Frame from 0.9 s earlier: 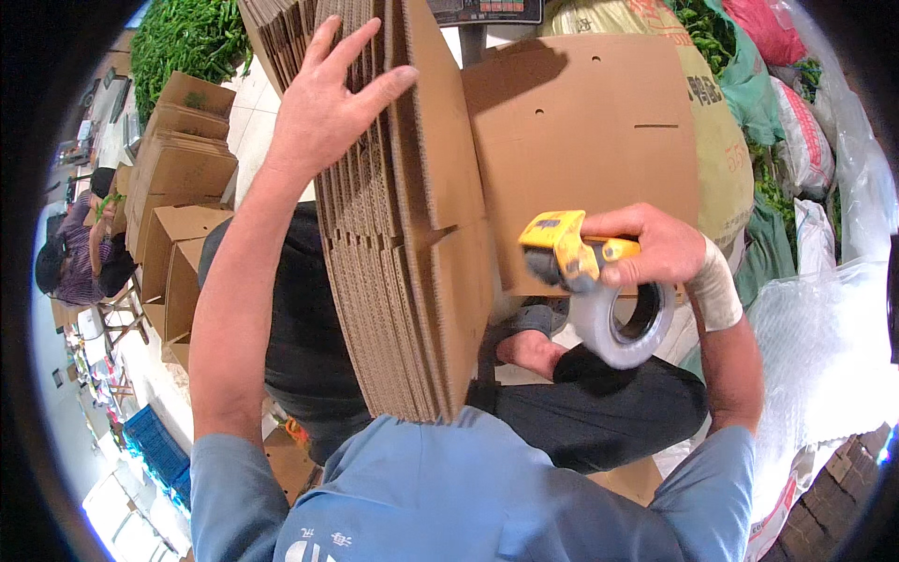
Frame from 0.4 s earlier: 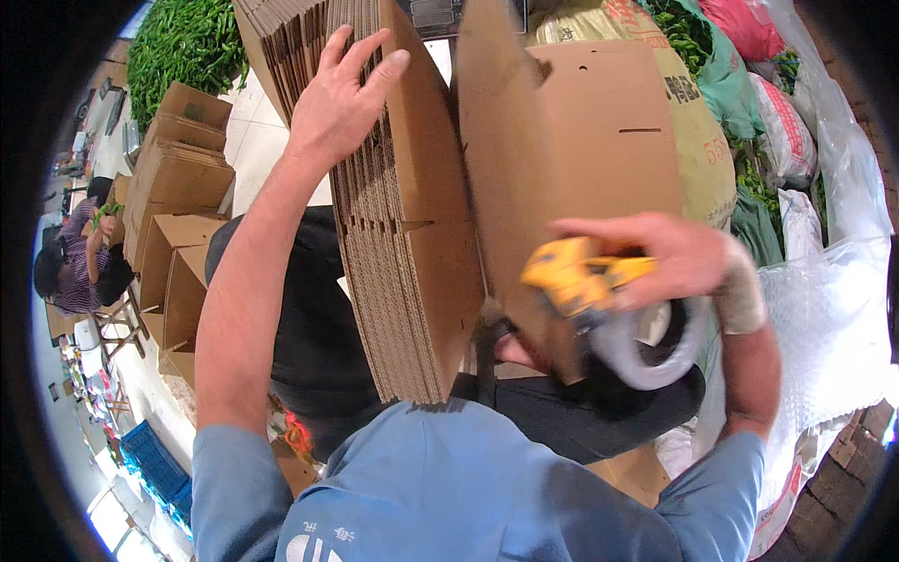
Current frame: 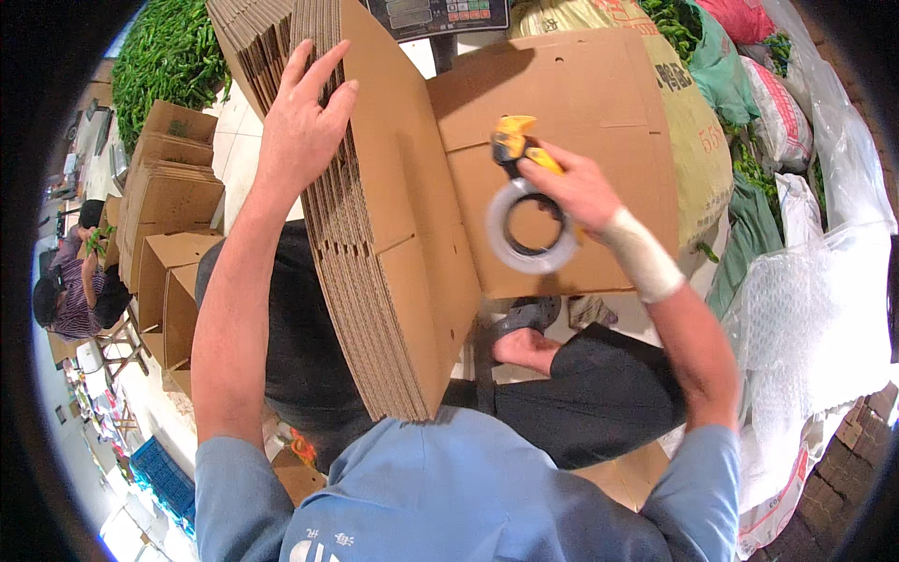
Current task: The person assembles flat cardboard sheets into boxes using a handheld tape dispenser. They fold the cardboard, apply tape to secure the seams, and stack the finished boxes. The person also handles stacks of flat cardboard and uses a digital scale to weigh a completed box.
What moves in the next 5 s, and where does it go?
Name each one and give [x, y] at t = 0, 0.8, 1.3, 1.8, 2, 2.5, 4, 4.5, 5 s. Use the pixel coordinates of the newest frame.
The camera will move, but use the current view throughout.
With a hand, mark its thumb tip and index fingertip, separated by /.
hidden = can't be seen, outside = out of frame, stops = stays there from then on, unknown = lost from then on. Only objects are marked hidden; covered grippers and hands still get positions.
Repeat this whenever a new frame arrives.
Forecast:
yellow tape dispenser with clear tape roll: [528, 197] [462, 201] [499, 293] [588, 261] [562, 330] [674, 305] [488, 307] [493, 289] [506, 350]
stack of flattened cardboard boxes: [368, 225] [355, 237] [360, 251] [363, 237] [367, 225] [367, 221] [354, 243] [354, 252] [365, 256]
flattened brown cardboard box: [414, 225] [405, 223] [408, 233] [412, 234] [434, 222] [539, 178] [548, 173] stops
flattened brown cardboard box: hidden hidden hidden hidden hidden [415, 213] [394, 256] [394, 258] [404, 250]
left hand: [345, 82]/[341, 40] [324, 87]/[324, 45] [331, 88]/[322, 46] [336, 88]/[336, 44] [397, 87]/[350, 36] [360, 84]/[341, 43] [320, 89]/[317, 47] [326, 90]/[315, 49] [331, 85]/[322, 42]
right hand: [523, 165]/[524, 144] [439, 191]/[440, 189] [478, 306]/[477, 301] [567, 254]/[547, 234] [563, 341]/[488, 261] [679, 306]/[650, 231] [466, 292]/[457, 269] [469, 290]/[466, 287] [486, 363]/[477, 347]

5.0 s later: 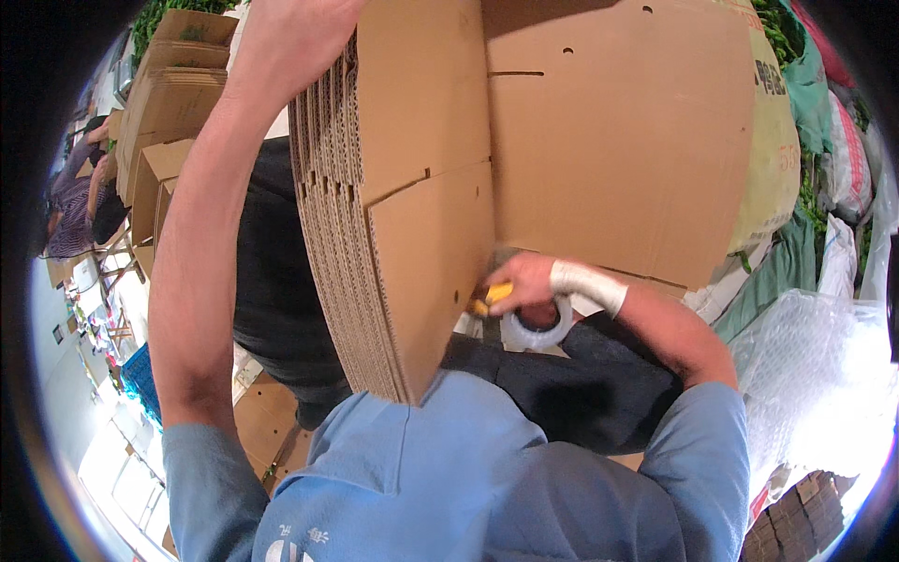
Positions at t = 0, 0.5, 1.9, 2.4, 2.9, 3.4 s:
yellow tape dispenser with clear tape roll: [520, 309] [554, 322] [481, 63] [472, 102] [492, 273] [502, 256]
stack of flattened cardboard boxes: [372, 190] [384, 181] [362, 138] [366, 156] [362, 176] [366, 187]
flattened brown cardboard box: [426, 176] [484, 157] [614, 129] stops
right hand: [496, 321]/[489, 298] [527, 315]/[529, 295] [473, 33]/[478, 36] [451, 84]/[464, 92] [469, 264]/[468, 231] [472, 252]/[462, 231]

